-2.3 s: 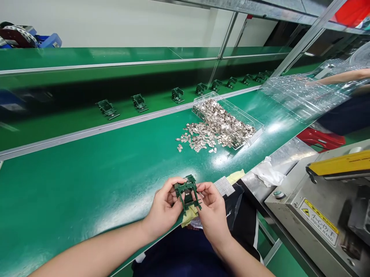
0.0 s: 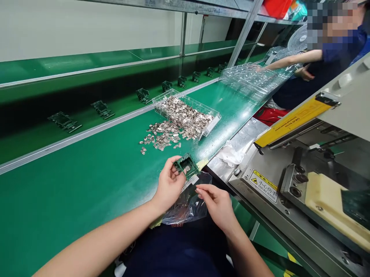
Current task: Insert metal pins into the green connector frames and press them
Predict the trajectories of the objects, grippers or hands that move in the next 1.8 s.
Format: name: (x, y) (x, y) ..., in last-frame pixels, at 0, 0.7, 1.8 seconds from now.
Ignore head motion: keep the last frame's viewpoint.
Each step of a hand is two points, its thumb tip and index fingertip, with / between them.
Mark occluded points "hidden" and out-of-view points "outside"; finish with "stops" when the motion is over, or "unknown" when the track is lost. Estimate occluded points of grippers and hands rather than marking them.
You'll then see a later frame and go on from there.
green connector frame: (187, 166) (185, 182) outside
left hand: (189, 170)/(182, 159) (182, 187)/(180, 174) (326, 252)/(328, 198)
right hand: (198, 188)/(194, 187) (186, 184)/(186, 185) outside

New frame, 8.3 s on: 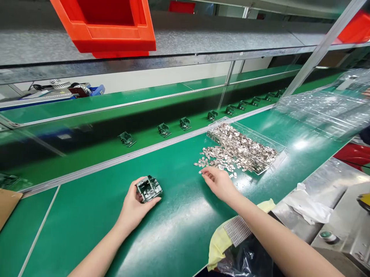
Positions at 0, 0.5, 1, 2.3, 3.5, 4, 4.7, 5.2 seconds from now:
green connector frame: (149, 189) (203, 208) (209, 217) (236, 232) (265, 207) (256, 223) (264, 240) outside
small metal pin: (201, 172) (214, 212) hidden hidden hidden hidden hidden hidden
left hand: (159, 195)/(147, 179) (209, 222)/(197, 196) (206, 222)/(203, 207) (238, 235)/(230, 215) (265, 211)/(259, 195) (258, 228)/(248, 209) (262, 244)/(258, 227) outside
right hand: (204, 174)/(200, 175) (216, 211)/(216, 216) (212, 219)/(213, 222) (257, 241)/(255, 239) (241, 240)/(241, 250) (286, 252)/(278, 248) (263, 239)/(265, 245) outside

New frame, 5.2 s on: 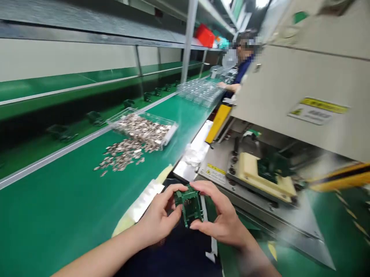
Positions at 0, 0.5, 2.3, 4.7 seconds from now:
green connector frame: (273, 167) (279, 163) outside outside
green connector frame: (190, 205) (347, 196) hidden hidden
left hand: (183, 207)/(187, 189) (297, 175)/(283, 148) outside outside
right hand: (195, 228)/(195, 190) (356, 204)/outside (159, 165)/(161, 163) unknown

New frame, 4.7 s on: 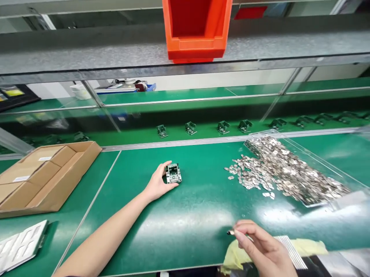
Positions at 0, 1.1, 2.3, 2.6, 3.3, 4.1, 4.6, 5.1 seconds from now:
green connector frame: (173, 174) (219, 228) (243, 255) (302, 237) (303, 241) (282, 229) (256, 240) (260, 244)
left hand: (179, 184)/(173, 164) (216, 229)/(217, 214) (251, 255)/(248, 238) (317, 250)/(303, 227) (311, 247)/(310, 230) (303, 244)/(284, 221) (259, 242)/(254, 227) (258, 245)/(256, 229)

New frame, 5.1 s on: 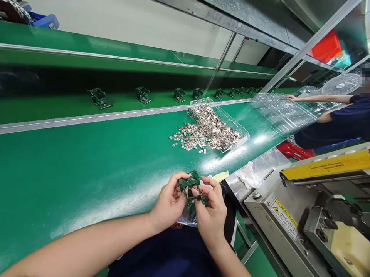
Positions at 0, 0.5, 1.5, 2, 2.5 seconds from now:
green connector frame: outside outside outside (354, 239) (243, 220)
green connector frame: (193, 188) (194, 190) outside outside outside
left hand: (190, 190)/(189, 179) (189, 193)/(190, 180) outside outside (263, 244)/(271, 222)

